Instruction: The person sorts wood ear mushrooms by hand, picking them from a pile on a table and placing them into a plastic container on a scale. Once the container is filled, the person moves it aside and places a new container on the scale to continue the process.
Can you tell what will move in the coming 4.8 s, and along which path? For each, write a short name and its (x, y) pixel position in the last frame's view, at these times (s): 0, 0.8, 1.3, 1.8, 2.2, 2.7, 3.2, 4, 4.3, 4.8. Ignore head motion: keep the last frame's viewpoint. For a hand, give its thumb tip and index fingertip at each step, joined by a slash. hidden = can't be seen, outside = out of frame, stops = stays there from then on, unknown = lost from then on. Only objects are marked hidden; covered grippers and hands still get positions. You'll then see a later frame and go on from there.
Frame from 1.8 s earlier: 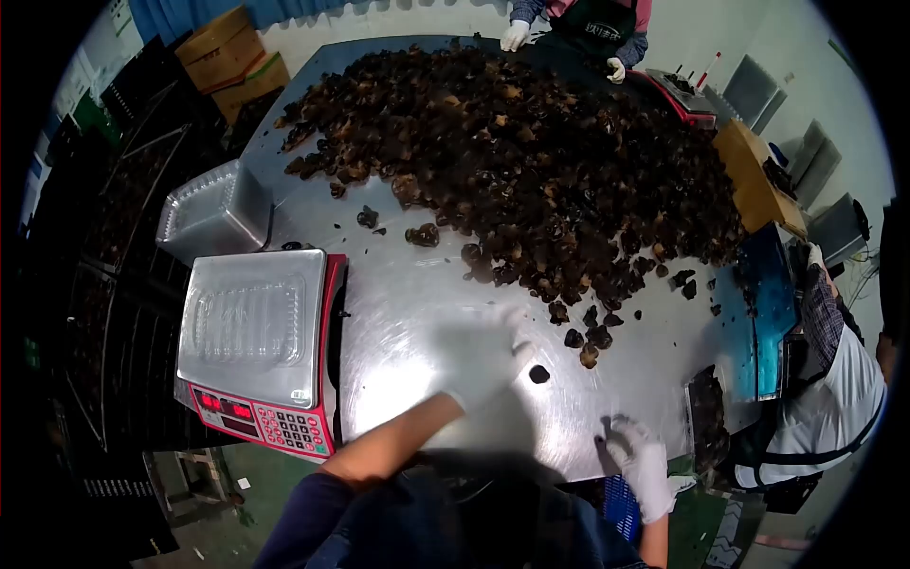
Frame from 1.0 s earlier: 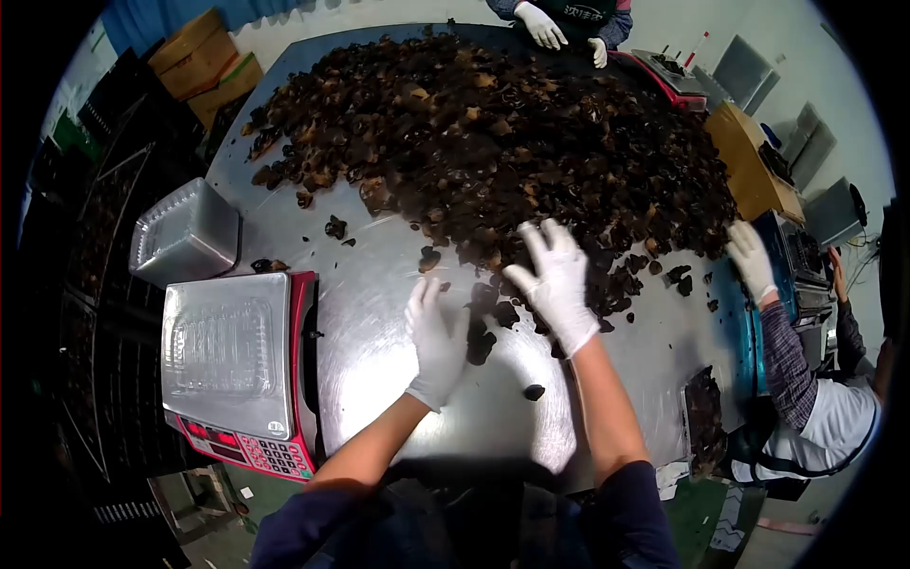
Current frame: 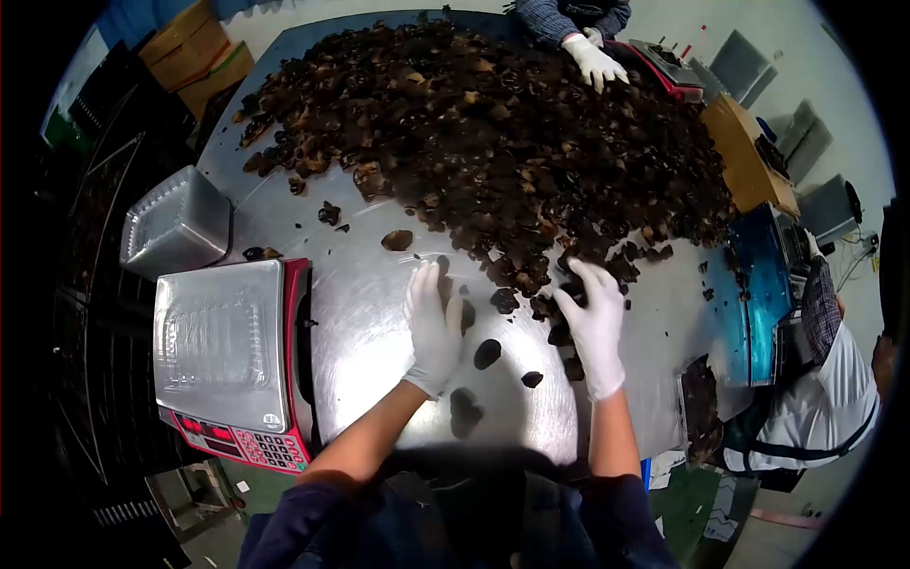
left hand: (451, 299)/(437, 265) (446, 299)/(431, 264) (503, 314)/(503, 282) (509, 358)/(513, 342) (454, 379)/(455, 352) (435, 351)/(431, 313) (442, 303)/(440, 280) (490, 337)/(502, 311) (477, 393)/(486, 376) (491, 350)/(496, 331)
right hand: (555, 293)/(573, 264) (558, 302)/(556, 289) (618, 445)/(627, 428) (565, 311)/(569, 293) (545, 302)/(552, 296) (617, 486)/(615, 477) (499, 420)/(502, 391) (555, 374)/(589, 340) (562, 356)/(561, 348) (553, 323)/(555, 327)

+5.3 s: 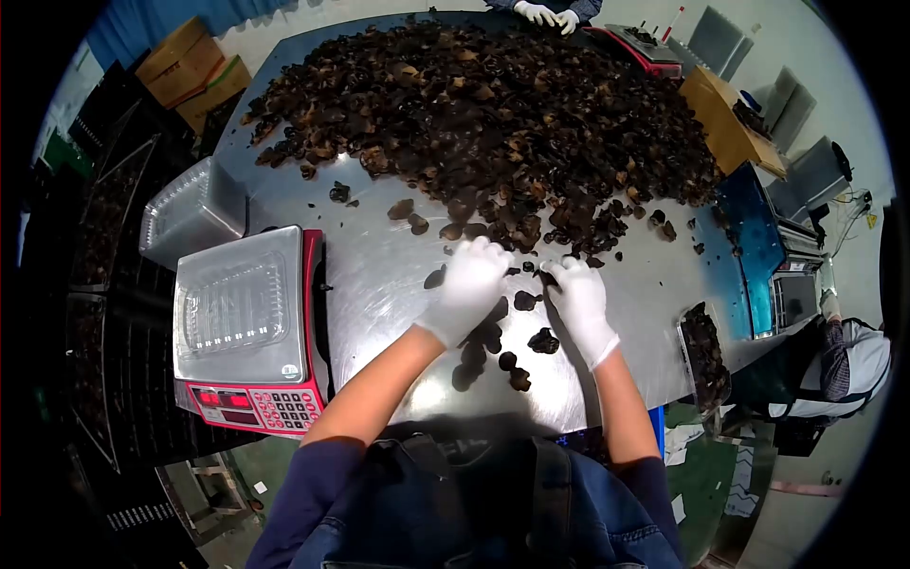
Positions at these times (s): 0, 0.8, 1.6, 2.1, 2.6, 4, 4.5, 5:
left hand: (501, 278)/(504, 268) (482, 305)/(491, 293) (455, 311)/(447, 276) (518, 289)/(522, 266) (453, 293)/(454, 269) (535, 298)/(532, 287) (569, 354)/(578, 345) (457, 242)/(453, 227)
right hand: (554, 281)/(549, 274) (543, 362)/(547, 341) (524, 272)/(527, 256) (609, 377)/(608, 362) (565, 319)/(565, 293) (590, 316)/(596, 300) (594, 255)/(595, 242) (572, 220)/(592, 186)

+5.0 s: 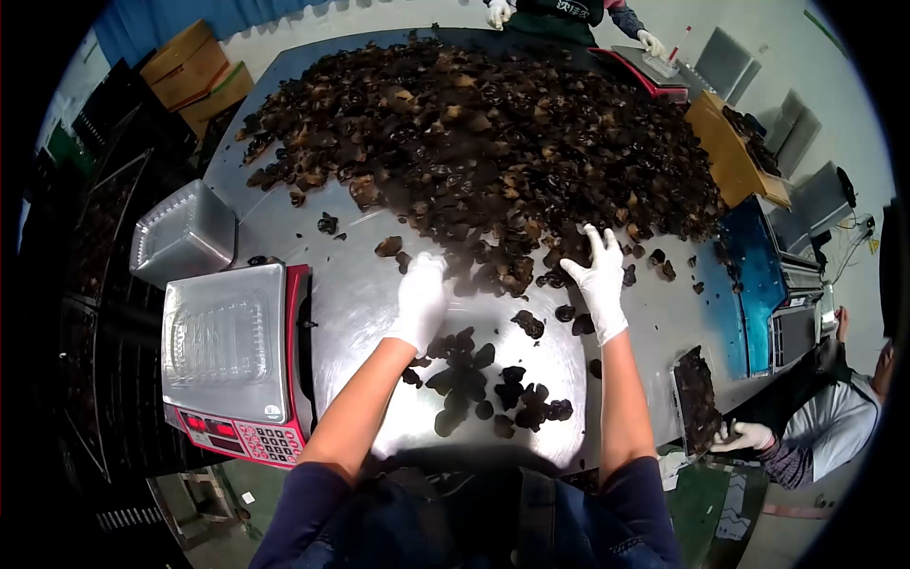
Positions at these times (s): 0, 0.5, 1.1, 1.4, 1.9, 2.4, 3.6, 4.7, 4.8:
left hand: (446, 283)/(442, 268) (457, 275)/(449, 251) (468, 322)/(472, 313) (519, 385)/(536, 359) (432, 383)/(442, 360) (485, 332)/(498, 321) (471, 360)/(459, 348) (447, 329)/(443, 299) (450, 345)/(452, 320)
right hand: (568, 263)/(590, 227) (505, 270)/(518, 230) (615, 377)/(619, 361) (564, 341)/(576, 307) (527, 362)/(523, 354) (562, 337)/(569, 313) (539, 369)/(540, 351) (573, 437)/(595, 412) (551, 425)/(571, 400)

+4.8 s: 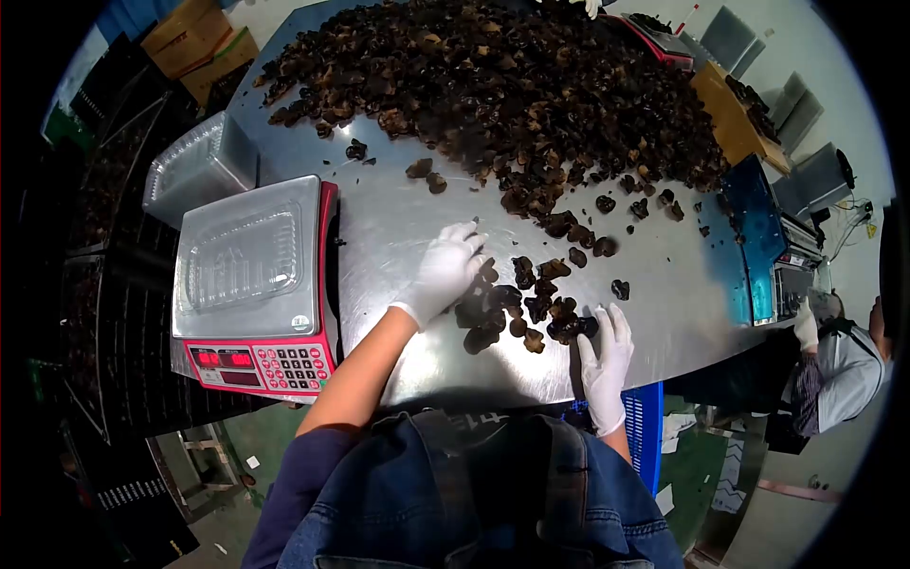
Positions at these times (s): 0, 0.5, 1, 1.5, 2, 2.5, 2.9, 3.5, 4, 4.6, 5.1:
handful of dark wood ear mushrooms: (518, 304) (518, 304) (518, 304) (535, 308) (504, 305) (516, 285) (250, 226) (232, 252) stops
small bunch of wood ear mushrooms: hidden hidden hidden hidden hidden hidden hidden hidden (531, 322) (519, 328) (188, 236)
left hand: (481, 258)/(482, 235) (482, 261)/(488, 237) (553, 259)/(546, 248) (519, 352)/(523, 282) (493, 340)/(498, 258) (497, 284)/(504, 260) (238, 249)/(223, 216) (219, 289)/(180, 237) (455, 370)/(461, 351) (508, 322)/(517, 320) (187, 233)/(197, 231)
right hand: (580, 339)/(599, 312) (558, 301)/(564, 297) (625, 315)/(626, 309) (535, 355)/(582, 287) (503, 348)/(512, 275) (519, 290)/(512, 261) (260, 244)/(236, 208) (274, 237)/(258, 191) (574, 341)/(583, 317) (508, 328)/(518, 306) (504, 211)/(531, 161)

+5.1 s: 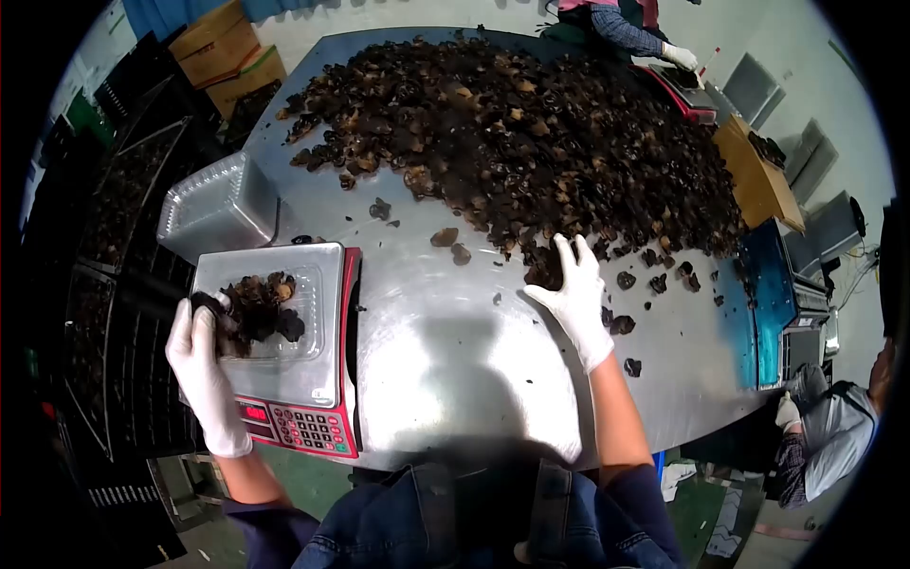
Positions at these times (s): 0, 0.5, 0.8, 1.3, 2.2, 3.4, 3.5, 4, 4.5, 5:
loose batch of wood ear mushrooms: hidden hidden hidden hidden hidden hidden hidden (616, 268) (535, 305) (530, 294)
left hand: (207, 307)/(217, 305) (441, 341)/(438, 300) (530, 304)/(526, 262) (538, 289)/(529, 256) (588, 337)/(606, 315) (600, 516)/(623, 500) (598, 446)/(612, 415) (549, 377)/(543, 339) (470, 308)/(418, 271) (445, 301)/(411, 271)
right hand: (528, 290)/(558, 240) (607, 255)/(617, 238) (591, 297)/(598, 284) (547, 261)/(548, 232) (598, 243)/(591, 228) (692, 346)/(695, 331) (691, 352)/(693, 338) (621, 260)/(650, 231) (537, 309)/(536, 281) (460, 281)/(458, 260)

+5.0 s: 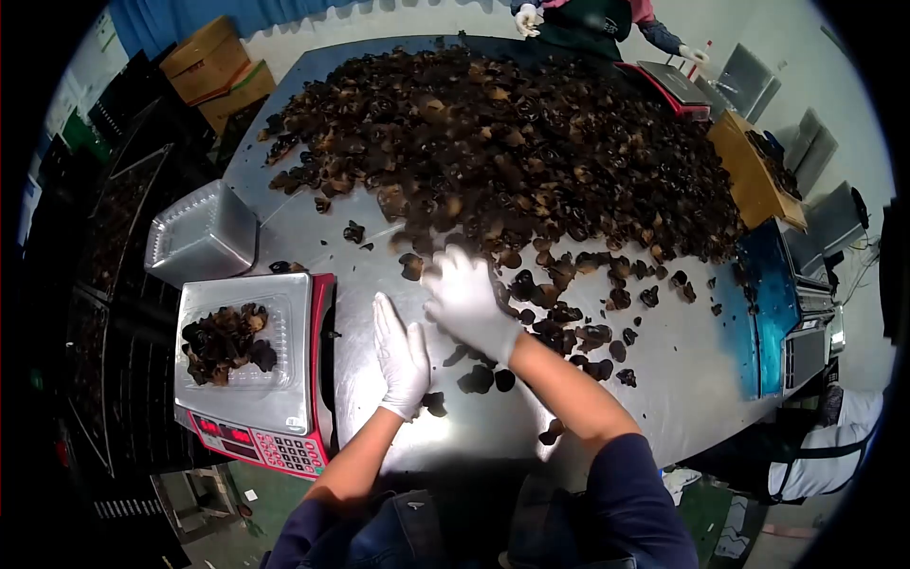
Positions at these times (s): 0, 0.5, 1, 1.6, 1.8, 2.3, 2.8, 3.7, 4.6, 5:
loose batch of wood ear mushrooms: (512, 313) (506, 325) (506, 325) (483, 342) (473, 339) (487, 351) stops
left hand: (417, 327)/(382, 297) (421, 325)/(386, 296) (431, 334)/(407, 302) (438, 404)/(432, 376) (426, 412)/(422, 385) outside outside (453, 467)/(451, 421) (524, 416)/(524, 402) (507, 450)/(518, 418)
right hand: (433, 305)/(431, 283) (556, 277)/(562, 258) (597, 430)/(608, 405) (486, 342)/(495, 311) (461, 352)/(464, 319) (571, 363)/(591, 334) (594, 321)/(603, 314) (541, 404)/(551, 377) (630, 407)/(633, 396) (526, 398)/(543, 360)

